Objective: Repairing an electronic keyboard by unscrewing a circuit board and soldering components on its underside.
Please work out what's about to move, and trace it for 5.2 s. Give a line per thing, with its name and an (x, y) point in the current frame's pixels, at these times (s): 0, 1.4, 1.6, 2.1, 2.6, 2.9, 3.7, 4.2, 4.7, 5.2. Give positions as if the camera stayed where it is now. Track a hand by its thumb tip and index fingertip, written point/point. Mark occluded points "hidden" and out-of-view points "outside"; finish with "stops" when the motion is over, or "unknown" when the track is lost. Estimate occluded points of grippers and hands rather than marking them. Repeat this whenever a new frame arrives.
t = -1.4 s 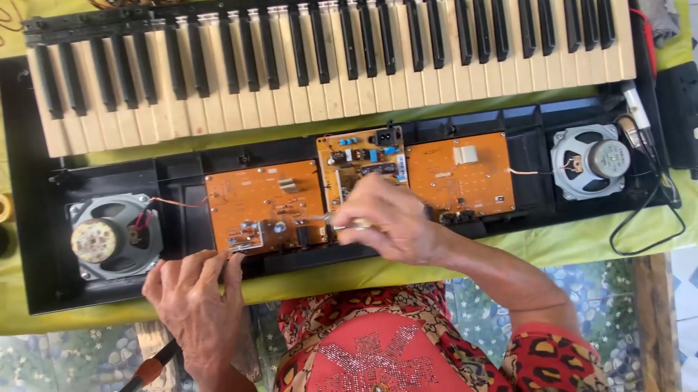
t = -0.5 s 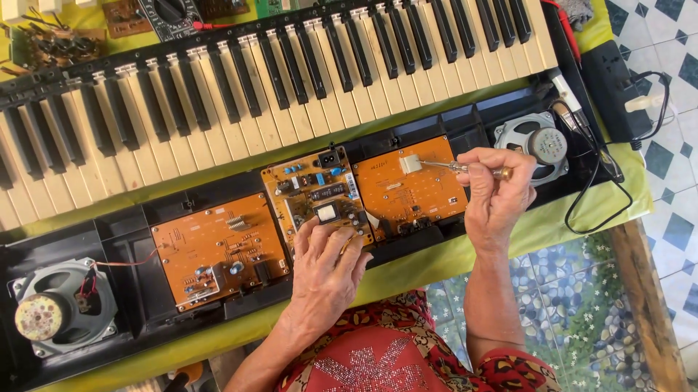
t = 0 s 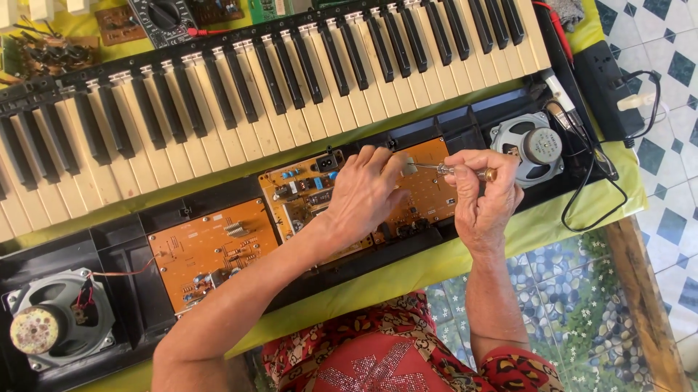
clear-handled tester screwdriver: (450, 170) (452, 171) (444, 172) (438, 166) (440, 172) (438, 173) (430, 170) (431, 165) (432, 166) (440, 169)
left hand: (403, 192)/(402, 162) (406, 179)/(407, 165) (407, 179)/(407, 164) (409, 176)/(405, 168) (406, 178)/(407, 166) (406, 179)/(407, 167) (404, 180)/(411, 168) (408, 172)/(407, 164) (409, 176)/(405, 167) (405, 178)/(407, 160)
right hand: (459, 160)/(469, 164) (466, 163)/(471, 167) (450, 165)/(458, 169) (437, 161)/(446, 165) (441, 165)/(450, 171) (437, 166)/(448, 172) (426, 159)/(440, 162) (432, 153)/(443, 158) (429, 158)/(442, 158) (442, 160)/(452, 165)

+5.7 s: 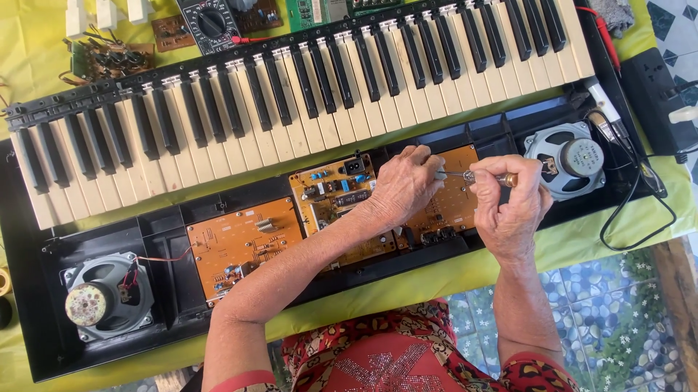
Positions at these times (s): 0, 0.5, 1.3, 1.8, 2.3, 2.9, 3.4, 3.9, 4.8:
clear-handled tester screwdriver: (477, 176) (473, 178) (464, 178) (476, 174) (490, 167) (477, 173) (476, 175) (474, 172) (558, 180)
left hand: (440, 185)/(437, 166) (437, 186)/(435, 174) (441, 180)/(435, 176) (446, 173)/(449, 166) (452, 176)/(459, 160) (446, 173)/(455, 165) (447, 171)/(455, 156) (441, 177)/(450, 161) unknown
right hand: (481, 167)/(491, 171) (476, 168)/(487, 173) (465, 164)/(474, 168) (476, 156)/(478, 161) (488, 152)/(485, 156) (482, 155)/(485, 163) (478, 157)/(491, 163) (475, 157)/(486, 164) (608, 169)/(606, 171)

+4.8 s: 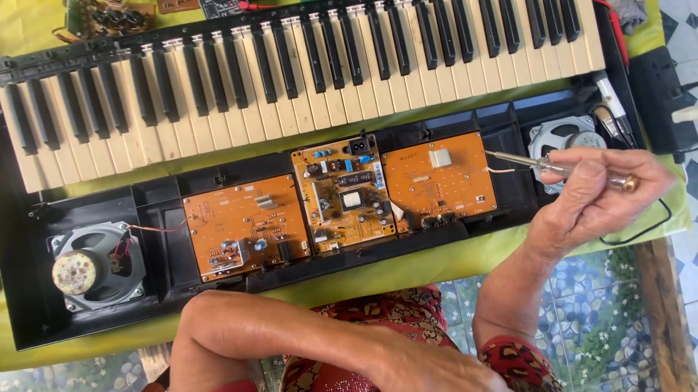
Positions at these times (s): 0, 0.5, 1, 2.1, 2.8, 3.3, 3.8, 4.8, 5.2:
clear-handled tester screwdriver: (558, 169) (633, 201) (617, 212) (346, 280) (381, 290) (393, 292) (437, 218) (303, 301) (318, 294)
right hand: (608, 159)/(606, 161) outside/(642, 187) (681, 223)/(687, 204) (360, 311)/(350, 282) (355, 313)/(378, 280) (374, 291)/(381, 274) (446, 231)/(473, 224) (404, 283)/(425, 295) (399, 284)/(385, 276)

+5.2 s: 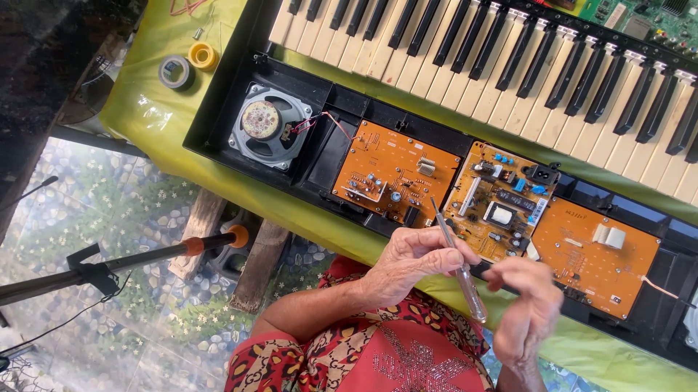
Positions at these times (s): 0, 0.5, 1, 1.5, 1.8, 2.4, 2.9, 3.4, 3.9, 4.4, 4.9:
clear-handled tester screwdriver: (457, 258) (485, 278) (485, 278) (574, 290) (616, 287) (588, 268) (556, 245) (492, 188) (491, 192) (496, 190) (501, 188)
left hand: (459, 257)/(473, 258) (484, 270)/(498, 274) (487, 269)/(499, 274) (490, 283)/(504, 287) (484, 282)/(497, 286) (474, 274)/(484, 272) (398, 206)/(409, 194) (360, 183)/(357, 158) (355, 180)/(350, 156) stops
right hand: (520, 303)/(501, 288) (456, 329)/(483, 296) (470, 302)/(484, 295) (558, 312)/(566, 308) (610, 309)/(624, 309) (583, 282)/(599, 277) (543, 252)/(556, 246) (491, 211)/(487, 197) (482, 218)/(477, 205) (488, 215)/(487, 203) (490, 211)/(492, 195)

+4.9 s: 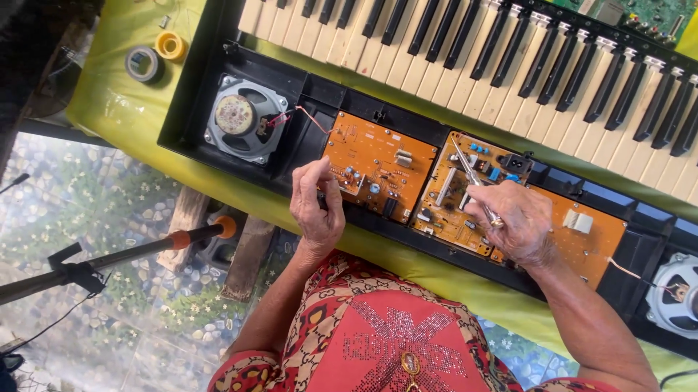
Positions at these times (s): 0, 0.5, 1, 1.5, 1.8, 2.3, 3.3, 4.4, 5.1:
clear-handled tester screwdriver: (476, 182) (469, 161) (469, 160) (459, 151) (447, 137) (409, 129) (389, 108) (437, 136) (621, 212)
left hand: (332, 179)/(329, 156) (339, 177)/(339, 156) (343, 175)/(343, 155) (346, 177)/(349, 158) (344, 167)/(352, 147) (357, 137)/(372, 120) (390, 124)/(386, 122) (363, 178)/(363, 168) (378, 199)/(374, 202)
right hand: (466, 204)/(468, 189) (469, 168)/(471, 156) (469, 162)/(470, 157) (453, 150)/(460, 146) (442, 135)/(446, 127) (401, 132)/(404, 121) (380, 115)/(387, 102) (437, 134)/(440, 125) (636, 217)/(643, 216)

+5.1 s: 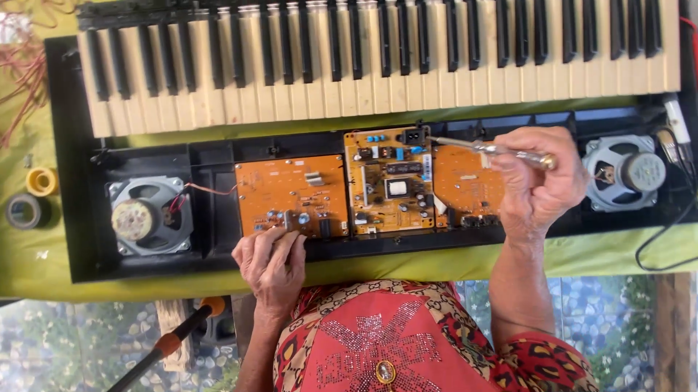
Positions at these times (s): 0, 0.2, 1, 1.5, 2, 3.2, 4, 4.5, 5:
clear-handled tester screwdriver: (493, 149) (537, 151) (504, 170) (463, 147) (477, 134) (405, 56) (610, 165) (656, 226) (602, 199)
yellow power supply circuit board: (389, 181) (389, 181) (389, 181) (390, 180) (398, 181) (357, 118) (358, 170) (389, 192) (378, 190)
left hand: (301, 231)/(299, 235) (301, 233)/(299, 235) (380, 183)/(364, 163) (370, 186)/(370, 174) (374, 193)/(377, 178) (337, 127)/(329, 108) (345, 183)/(327, 151) (373, 206)/(358, 170) (363, 206)/(331, 165)
right hand: (504, 149)/(513, 144) (563, 152)/(565, 147) (501, 160)/(495, 157) (411, 145)/(412, 124) (427, 144)/(428, 135) (391, 66)/(395, 41) (622, 180)/(618, 178) (687, 242)/(676, 242) (614, 206)/(624, 209)

